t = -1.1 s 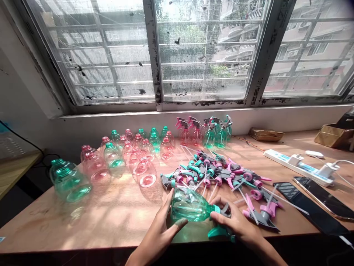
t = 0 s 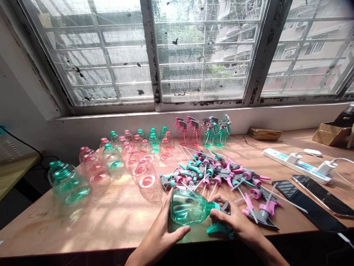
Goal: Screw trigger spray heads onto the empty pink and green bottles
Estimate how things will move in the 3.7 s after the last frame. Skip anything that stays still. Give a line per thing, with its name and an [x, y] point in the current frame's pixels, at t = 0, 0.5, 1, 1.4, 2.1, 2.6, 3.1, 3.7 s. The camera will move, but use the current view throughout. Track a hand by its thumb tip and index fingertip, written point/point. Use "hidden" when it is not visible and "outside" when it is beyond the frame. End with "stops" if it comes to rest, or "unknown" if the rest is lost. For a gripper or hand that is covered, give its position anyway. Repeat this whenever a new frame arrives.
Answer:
left hand: [187, 226]/[174, 187] [188, 228]/[176, 189] [186, 225]/[172, 187] [183, 222]/[174, 188] [179, 220]/[175, 189] [187, 232]/[174, 188] [185, 223]/[175, 188] [186, 224]/[174, 187]

